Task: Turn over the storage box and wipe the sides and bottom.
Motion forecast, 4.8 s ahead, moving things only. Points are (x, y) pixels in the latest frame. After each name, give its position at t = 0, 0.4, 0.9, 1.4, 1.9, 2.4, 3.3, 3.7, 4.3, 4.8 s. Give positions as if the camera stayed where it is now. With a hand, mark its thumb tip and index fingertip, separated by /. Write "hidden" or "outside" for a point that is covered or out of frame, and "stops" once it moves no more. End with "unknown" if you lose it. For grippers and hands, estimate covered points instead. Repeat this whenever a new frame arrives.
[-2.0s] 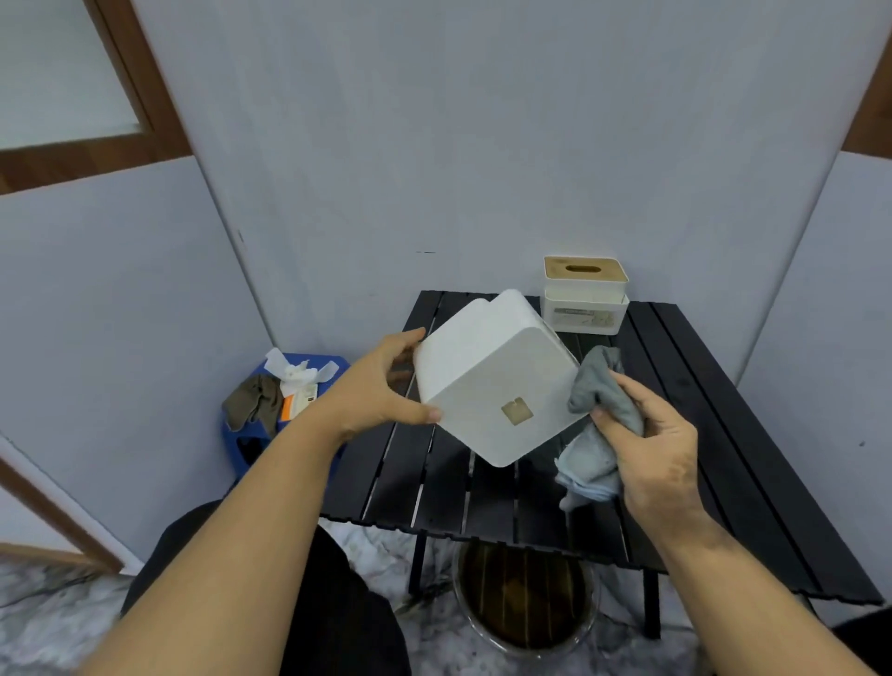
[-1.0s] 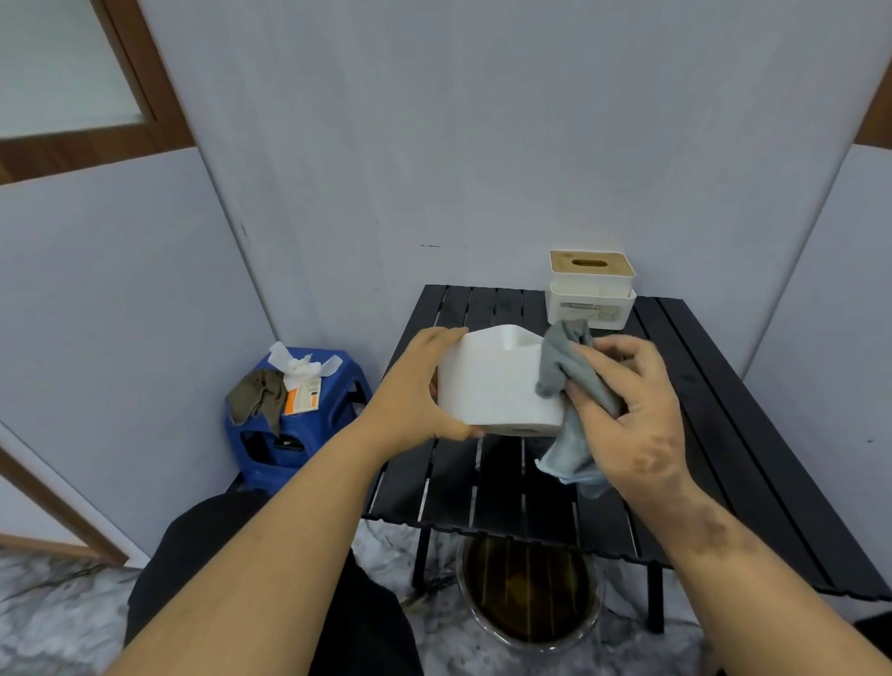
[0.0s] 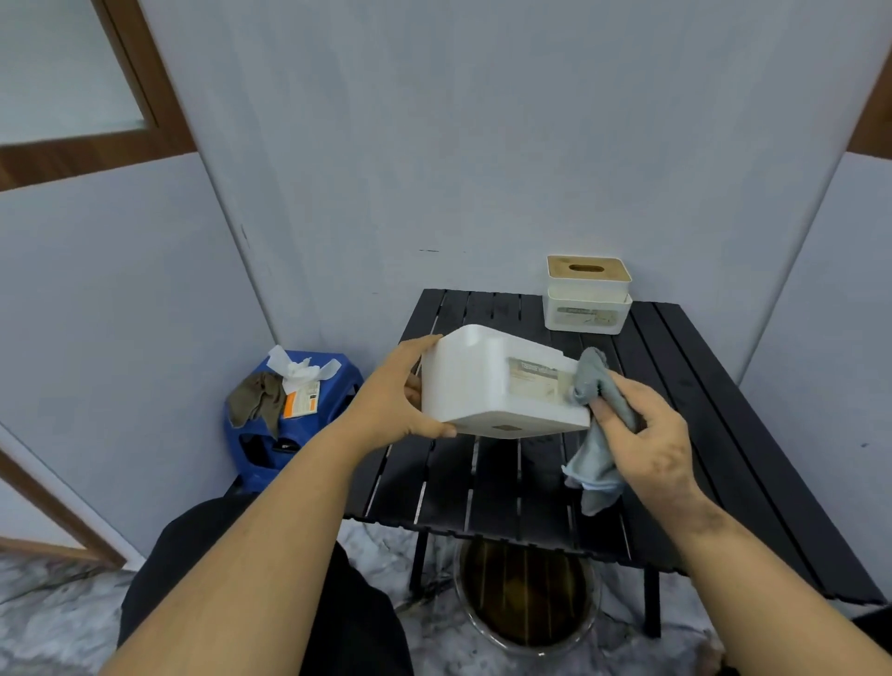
white tissue storage box with wooden lid: (503, 382) (514, 385) (524, 387) (528, 383) (534, 378) (541, 381) (547, 366) (551, 386) (531, 357) (545, 370)
grey-blue cleaning cloth: (596, 429) (598, 442) (607, 436) (618, 411) (610, 404) (608, 372) (645, 392) (658, 400) (587, 387) (594, 370)
left hand: (454, 431)/(443, 341) (466, 432)/(456, 340) (478, 389)/(459, 342) (469, 402)/(465, 349) (510, 428)/(492, 343) (512, 430)/(504, 356) (489, 437)/(470, 356) (499, 446)/(487, 365) (501, 429)/(469, 362) (528, 430)/(486, 368)
right hand: (591, 403)/(591, 374) (599, 403)/(598, 377) (603, 409)/(609, 376) (608, 393)/(618, 355) (604, 389)/(617, 352) (629, 393)/(622, 346) (645, 354)/(649, 313) (653, 362)/(656, 330) (593, 386)/(593, 336) (606, 387)/(621, 340)

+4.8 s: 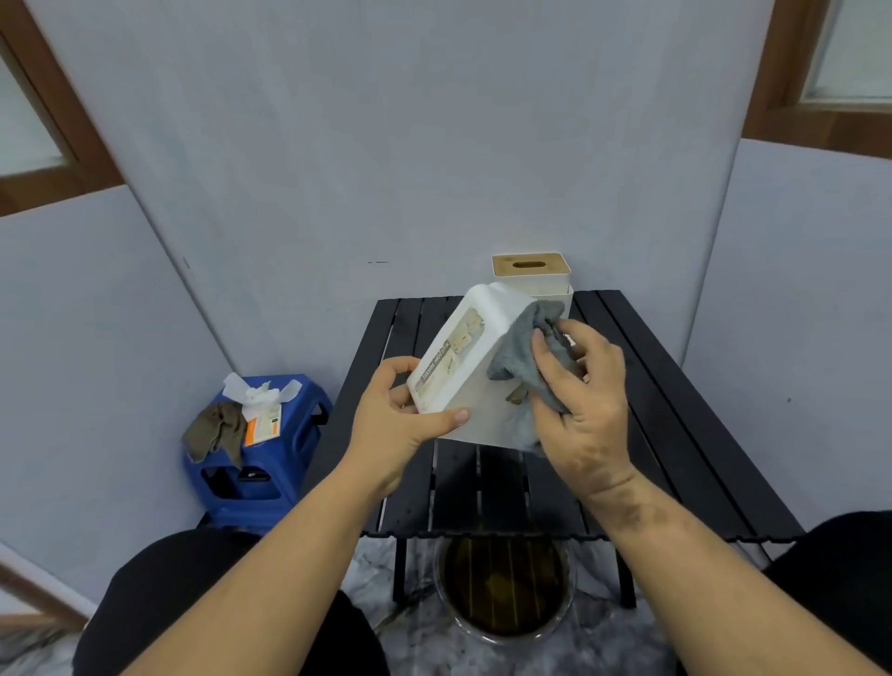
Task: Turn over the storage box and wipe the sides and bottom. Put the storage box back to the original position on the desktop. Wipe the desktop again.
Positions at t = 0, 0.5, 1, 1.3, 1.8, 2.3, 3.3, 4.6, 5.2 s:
white tissue storage box with wooden lid: (481, 365) (489, 396) (486, 387) (460, 369) (470, 376) (456, 353) (432, 291) stops
grey-blue cleaning cloth: (524, 360) (578, 402) (580, 414) (536, 409) (555, 401) (530, 381) (472, 320) (648, 432) (592, 420)
left hand: (470, 423)/(429, 370) (455, 445)/(448, 374) (457, 435)/(452, 375) (444, 419)/(433, 366) (455, 414)/(442, 398) (444, 391)/(429, 380) (419, 320)/(400, 287) (438, 446)/(441, 420) (402, 465)/(400, 438)
right hand: (537, 374)/(543, 329) (569, 368)/(564, 335) (575, 363)/(566, 332) (531, 391)/(532, 344) (525, 408)/(560, 335) (508, 380)/(514, 329) (461, 318)/(468, 285) (614, 420)/(619, 375) (602, 425)/(590, 401)

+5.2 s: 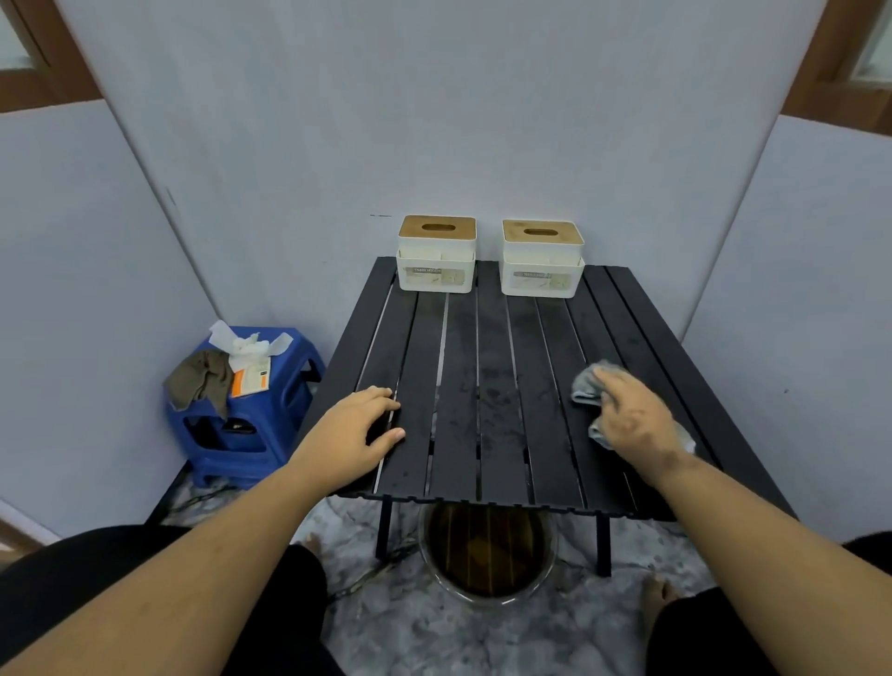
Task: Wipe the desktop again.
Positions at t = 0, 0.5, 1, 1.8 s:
grey-blue cleaning cloth: (596, 396) (509, 403) (491, 335) (536, 370)
left hand: (400, 428)/(398, 401) (358, 424)/(365, 397) stops
right hand: (607, 402)/(596, 377) (531, 427)/(508, 393) (509, 332)/(494, 327) (549, 394)/(541, 377)

